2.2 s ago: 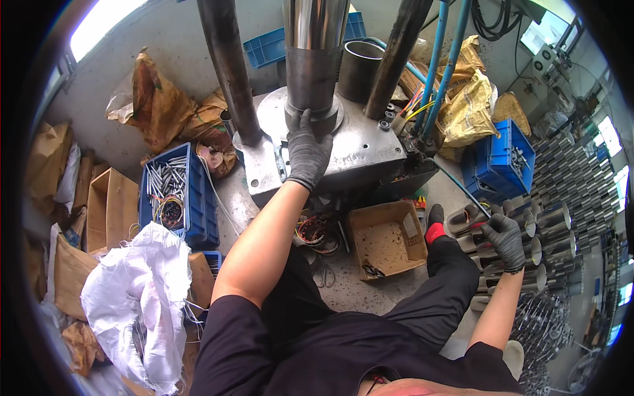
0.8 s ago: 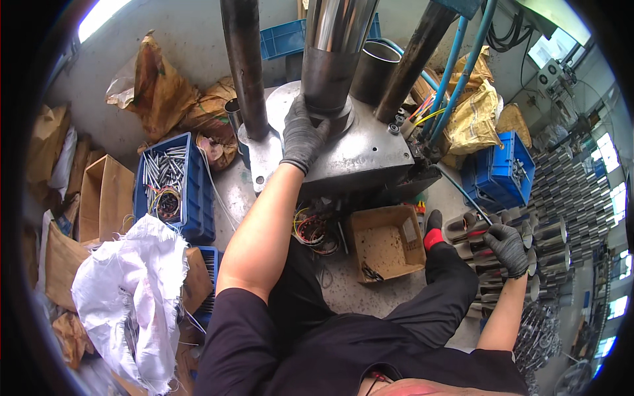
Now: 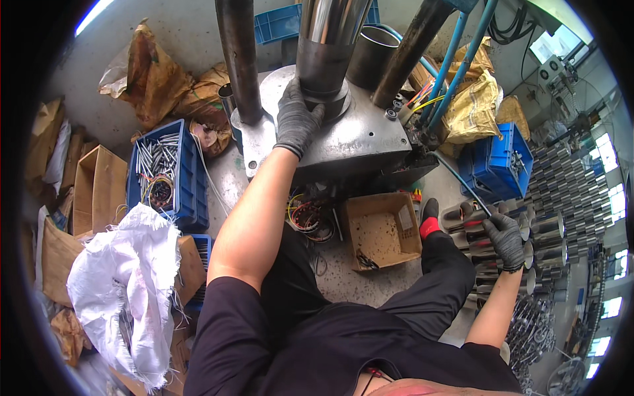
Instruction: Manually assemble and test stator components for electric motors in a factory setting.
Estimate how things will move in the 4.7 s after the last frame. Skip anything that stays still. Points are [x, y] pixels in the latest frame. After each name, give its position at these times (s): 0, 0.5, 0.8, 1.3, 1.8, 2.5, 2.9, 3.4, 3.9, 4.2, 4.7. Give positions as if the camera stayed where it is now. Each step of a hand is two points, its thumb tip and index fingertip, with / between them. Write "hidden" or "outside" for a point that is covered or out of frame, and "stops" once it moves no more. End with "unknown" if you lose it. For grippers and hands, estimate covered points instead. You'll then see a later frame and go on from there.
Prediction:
blue press lever with ball knob: [464, 184] [464, 183] [463, 184] [464, 179] [463, 177] [464, 178] [477, 170] [491, 144] [496, 146] stops
left hand: [319, 104]/[296, 77] [319, 104]/[297, 77] [320, 103]/[297, 77] [320, 103]/[298, 76] [320, 103]/[298, 77] [318, 104]/[298, 78] [318, 103]/[300, 84] [346, 170]/[339, 142] [344, 163]/[345, 135] [352, 162]/[355, 133] [359, 129]/[356, 119]
right hand: [486, 224]/[487, 225] [486, 222]/[488, 225] [486, 225]/[487, 225] [490, 228]/[484, 219] [495, 219]/[488, 210] [491, 225]/[483, 219] [517, 175]/[514, 167] [528, 94]/[528, 101] unknown

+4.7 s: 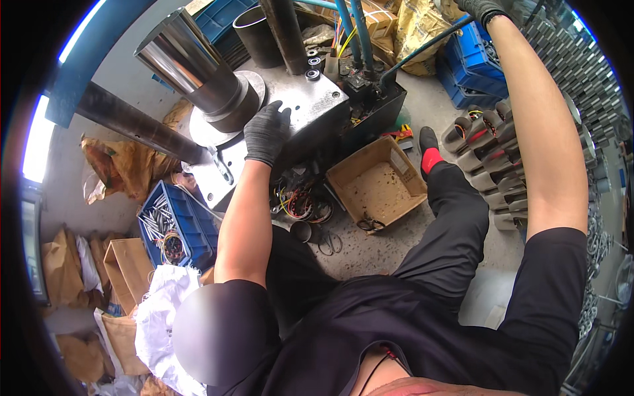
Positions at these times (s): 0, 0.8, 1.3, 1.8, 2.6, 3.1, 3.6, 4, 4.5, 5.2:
shiny steel motor housing: [179, 53] [179, 53] [179, 53] [178, 73] [326, 134] [344, 133] [396, 176] [506, 133] [551, 127] [570, 131]
dark cylindrical press mandrel: [217, 95] [217, 95] [217, 95] [219, 104] [249, 97] [268, 94] [282, 111] stops
blue press lever with ball knob: [428, 46] [466, 94] stops
left hand: [285, 110]/[279, 103] [338, 164]/[337, 152] [273, 97]/[278, 95] [200, 116]/[231, 94] [264, 95]/[257, 89] [269, 79]/[266, 80] [252, 78]/[250, 79] [244, 76]/[241, 82] [247, 75]/[241, 82] [244, 81]/[237, 80]
right hand: outside [457, 5]/[463, 7] [240, 38]/[228, 18] [165, 86]/[168, 70] [323, 163]/[317, 161] [348, 137]/[341, 138] [399, 174]/[389, 168] [500, 128]/[494, 129] [543, 115]/[544, 116] [518, 109]/[521, 95]

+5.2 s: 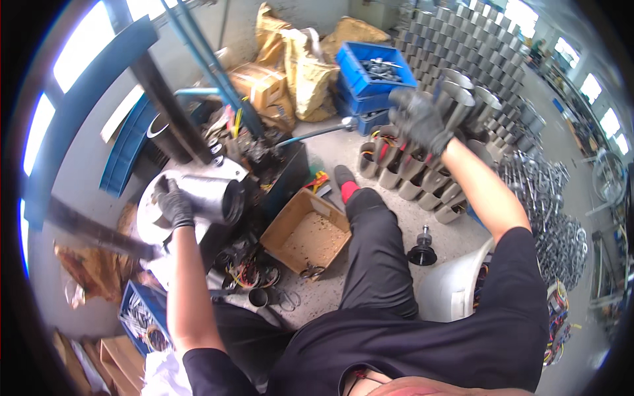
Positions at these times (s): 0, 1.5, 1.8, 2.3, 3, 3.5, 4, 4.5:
dark cylindrical press mandrel: [210, 198] [146, 197] [152, 201] hidden hidden [139, 185] stops
stator with colored lead wires: [246, 273] [246, 273] [246, 273] [246, 273] [267, 264] [229, 210] [143, 221] [142, 225]
left hand: [171, 178]/[166, 177] [159, 189]/[170, 178] [140, 216]/[148, 209] [131, 237]/[137, 234] [141, 227]/[150, 220] [204, 223]/[187, 209] [137, 234]/[137, 222] [134, 237]/[137, 223]
right hand: [393, 115]/[393, 100] [135, 181]/[140, 179] [123, 181]/[125, 162] [241, 263]/[236, 256] [267, 263]/[267, 254] [240, 223]/[247, 203] [189, 255]/[176, 234] [199, 271]/[185, 268]

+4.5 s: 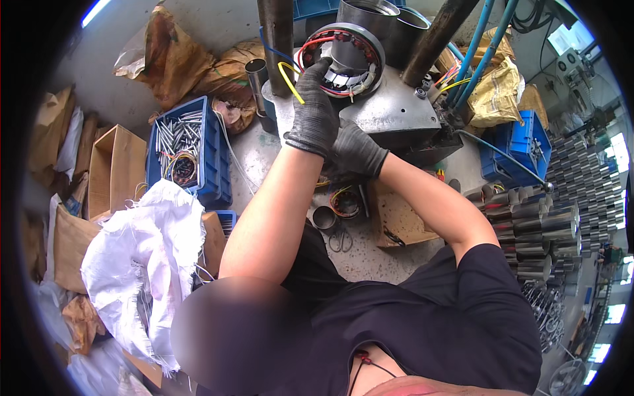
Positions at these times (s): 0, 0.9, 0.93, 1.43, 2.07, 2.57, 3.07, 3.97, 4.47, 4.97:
stator with colored lead wires: [342, 61] [403, 110] [403, 109] [392, 105] [394, 111] [395, 110] [407, 116] [413, 115] stops
light blue utility knife: hidden [458, 142] [456, 140] [435, 117] hidden hidden hidden [445, 124] stops
left hand: [327, 61]/[330, 54] [391, 109]/[391, 82] [389, 112]/[392, 82] [387, 122]/[387, 98] [393, 89]/[399, 111] [404, 133]/[393, 99] [414, 92]/[429, 114] [417, 112]/[415, 102] [392, 125]/[418, 96] [398, 124]/[419, 91]
right hand: [324, 152]/[314, 137] [457, 138]/[455, 133] [453, 136]/[452, 131] [440, 119]/[442, 118] [426, 102]/[428, 99] [417, 107]/[421, 102] [422, 106]/[423, 103] [445, 126]/[441, 123] stops

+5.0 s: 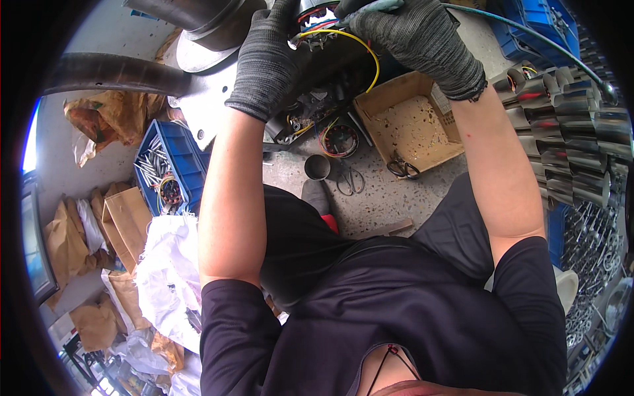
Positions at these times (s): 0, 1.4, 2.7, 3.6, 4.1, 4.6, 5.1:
light blue utility knife: [374, 8] hidden hidden hidden hidden [399, 30] [363, 16]
left hand: [302, 46]/outside [310, 30]/outside outside outside/[381, 17] outside/[372, 21] [331, 2]/outside outside
right hand: [362, 10]/[353, 12] outside [345, 4]/outside [353, 2]/outside outside [374, 40]/[371, 22] [353, 15]/[356, 8]

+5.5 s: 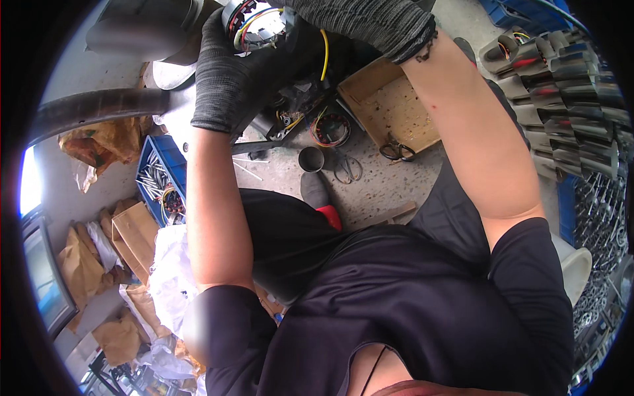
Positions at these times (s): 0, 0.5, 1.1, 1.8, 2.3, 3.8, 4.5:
stator with colored lead wires: [258, 23] [260, 21] [263, 22] [265, 22] [263, 23] [269, 22] [272, 18]
light blue utility knife: [287, 12] [297, 15] [294, 16] [308, 11] hidden outside [290, 5]
left hand: [214, 57]/outside [225, 20]/[308, 3] [213, 22]/[310, 5] [212, 11]/[313, 3] [217, 2]/outside [270, 22]/outside [258, 29]/outside

